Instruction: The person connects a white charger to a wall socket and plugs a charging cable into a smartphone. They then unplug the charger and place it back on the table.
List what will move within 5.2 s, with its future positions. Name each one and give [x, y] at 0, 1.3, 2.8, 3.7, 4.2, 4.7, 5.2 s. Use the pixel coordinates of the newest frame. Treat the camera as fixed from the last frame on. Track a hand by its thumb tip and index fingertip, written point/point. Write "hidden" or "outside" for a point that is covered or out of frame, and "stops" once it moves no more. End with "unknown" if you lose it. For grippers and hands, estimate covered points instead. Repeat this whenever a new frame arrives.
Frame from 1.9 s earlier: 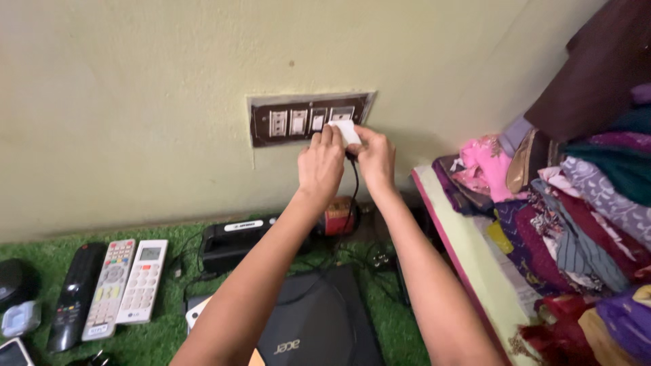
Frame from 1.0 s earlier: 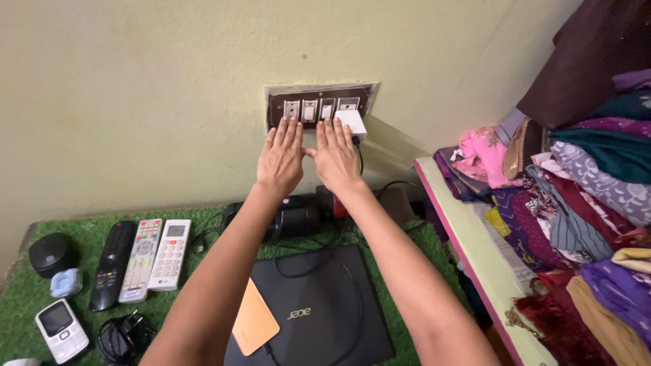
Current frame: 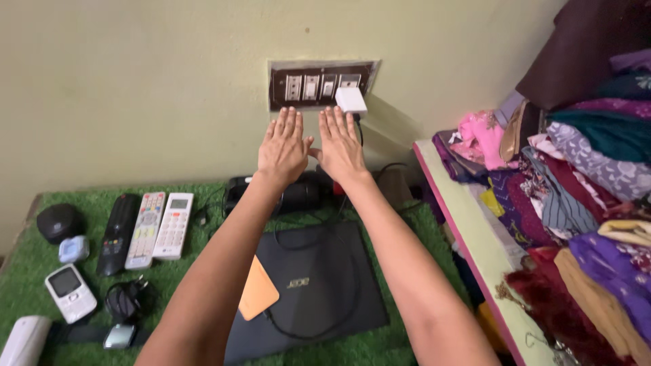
orange iridescent smartphone: [255, 288] [255, 288] [255, 288] [255, 288] [255, 288] [246, 275] [238, 280]
left hand: [310, 138]/[297, 112] [244, 260]/[223, 237] [218, 258]/[210, 254] [222, 267]/[222, 255] [221, 267]/[222, 253] [223, 270]/[217, 245] [222, 261]/[216, 244]
right hand: [310, 149]/[323, 109] [260, 260]/[267, 225] [255, 263]/[252, 249] [252, 264]/[262, 251] [259, 264]/[262, 254] [254, 266]/[262, 259] [260, 272]/[260, 261]

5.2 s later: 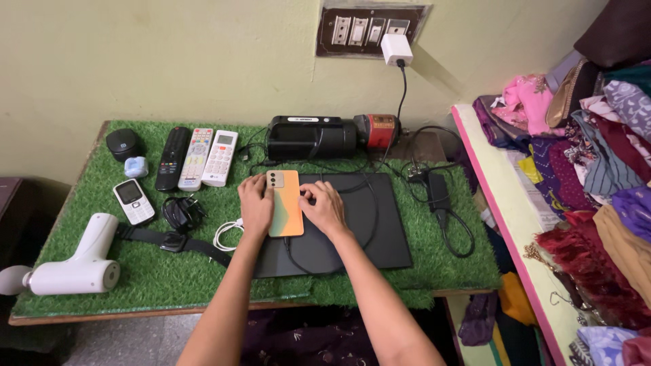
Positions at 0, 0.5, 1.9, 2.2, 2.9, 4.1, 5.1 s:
orange iridescent smartphone: [284, 203] [290, 198] [284, 179] [271, 176] stops
left hand: [270, 187]/[265, 174] [285, 191]/[273, 170] [284, 187]/[269, 163] [267, 181]/[259, 165] [278, 188]/[260, 169] [273, 186]/[261, 169] [273, 185]/[264, 170]
right hand: [303, 199]/[303, 191] [303, 193]/[308, 178] [308, 187]/[307, 182] [300, 198]/[300, 198] [301, 202]/[302, 202] [295, 203]/[303, 195] [297, 204]/[306, 197]

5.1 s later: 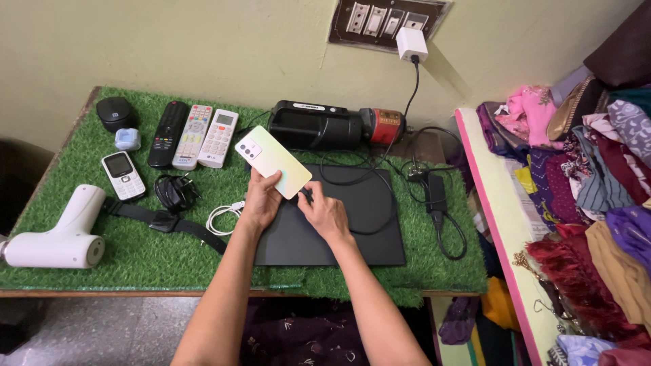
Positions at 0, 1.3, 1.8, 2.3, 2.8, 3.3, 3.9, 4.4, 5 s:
orange iridescent smartphone: [274, 162] [270, 161] [273, 167] [291, 178] [295, 183] [295, 185] [288, 194] [296, 204] [296, 204]
left hand: [278, 173]/[269, 156] [275, 173]/[263, 154] [274, 173]/[268, 157] [291, 185]/[291, 171] [293, 180]/[293, 172] [297, 182]/[276, 155] [284, 188]/[264, 165] [292, 193]/[282, 170] [295, 195]/[286, 173]
right hand: [301, 194]/[311, 187] [320, 181]/[330, 172] [330, 182]/[341, 175] [328, 182]/[342, 168] [312, 189]/[311, 180] [311, 187]/[311, 185] [301, 202]/[302, 202] [305, 200]/[312, 207] [312, 191]/[318, 198]

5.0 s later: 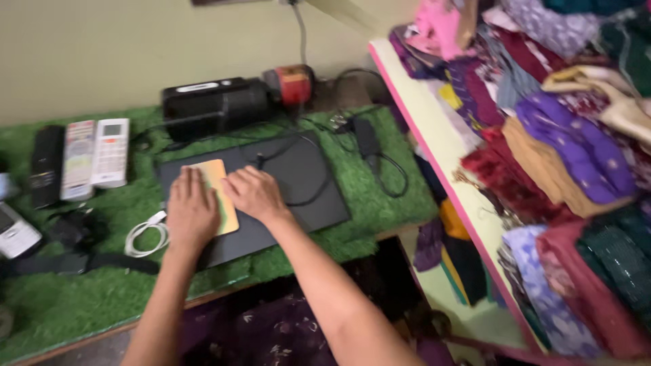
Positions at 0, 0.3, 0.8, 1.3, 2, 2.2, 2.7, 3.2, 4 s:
left hand: [212, 190]/[194, 169] [210, 191]/[199, 169] [209, 137]/[194, 116] [215, 76]/[196, 53] [231, 41]/[212, 17] [235, 33]/[217, 10] [247, 27]/[230, 4] [250, 30]/[232, 8] [270, 34]/[253, 11]
right hand: [224, 181]/[234, 186] [227, 180]/[235, 183] [217, 134]/[223, 133] [220, 79]/[230, 57] [236, 46]/[246, 5] [235, 38]/[251, 3] [250, 35]/outside [253, 38]/outside [276, 32]/outside

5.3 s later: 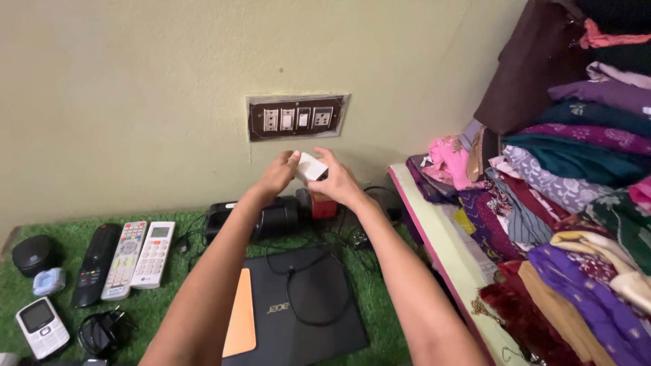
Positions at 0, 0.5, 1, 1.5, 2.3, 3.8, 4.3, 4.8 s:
white charger adapter: [311, 167] [289, 225] [274, 270] [265, 288] [283, 292] [308, 276] [321, 284] [318, 281]
black charging cable: [323, 256] [319, 272] [318, 288] [308, 304] [318, 315] [322, 323] [336, 338] [361, 307]
left hand: [298, 153]/[296, 155] [294, 220]/[286, 213] [281, 255]/[282, 250] [272, 274]/[264, 262] [288, 290]/[275, 266] [306, 279]/[284, 253] [321, 298]/[298, 266] [302, 289]/[285, 264]
right hand: [309, 185]/[316, 147] [305, 239]/[281, 185] [301, 252]/[300, 242] [296, 273]/[295, 263] [308, 316]/[310, 311] [307, 267]/[323, 244] [319, 267]/[323, 248] [318, 267]/[327, 259]

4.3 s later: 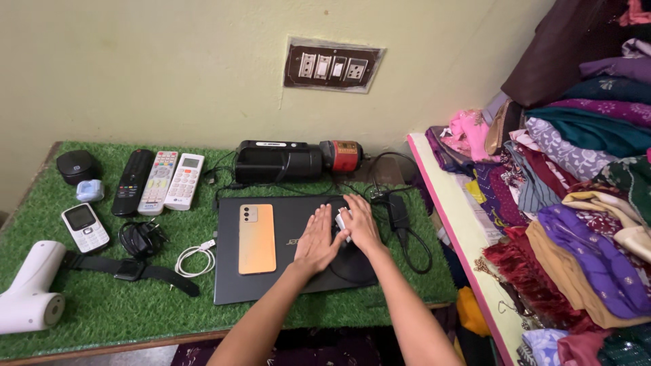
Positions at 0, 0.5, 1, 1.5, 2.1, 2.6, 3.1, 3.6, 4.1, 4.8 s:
orange iridescent smartphone: [257, 239] [257, 239] [257, 239] [257, 239] [277, 235] [263, 236] [263, 236] [263, 236] [249, 237] [231, 239]
black charging cable: [354, 272] [377, 250] stops
left hand: [346, 232]/[325, 207] [328, 226]/[312, 207] [296, 219]/[280, 200] [267, 226]/[253, 202] [281, 223]/[270, 201] [269, 214]/[254, 192] [269, 224]/[248, 201] [264, 228]/[243, 199] [253, 229]/[228, 209] [216, 218]/[213, 214]
right hand: [343, 211]/[347, 196] [342, 212]/[349, 209] [302, 214]/[312, 198] [274, 225]/[288, 204] [286, 222]/[291, 205] [283, 216]/[293, 196] [272, 226]/[282, 204] [270, 228]/[280, 209] [256, 230]/[262, 225] [231, 231]/[244, 230]

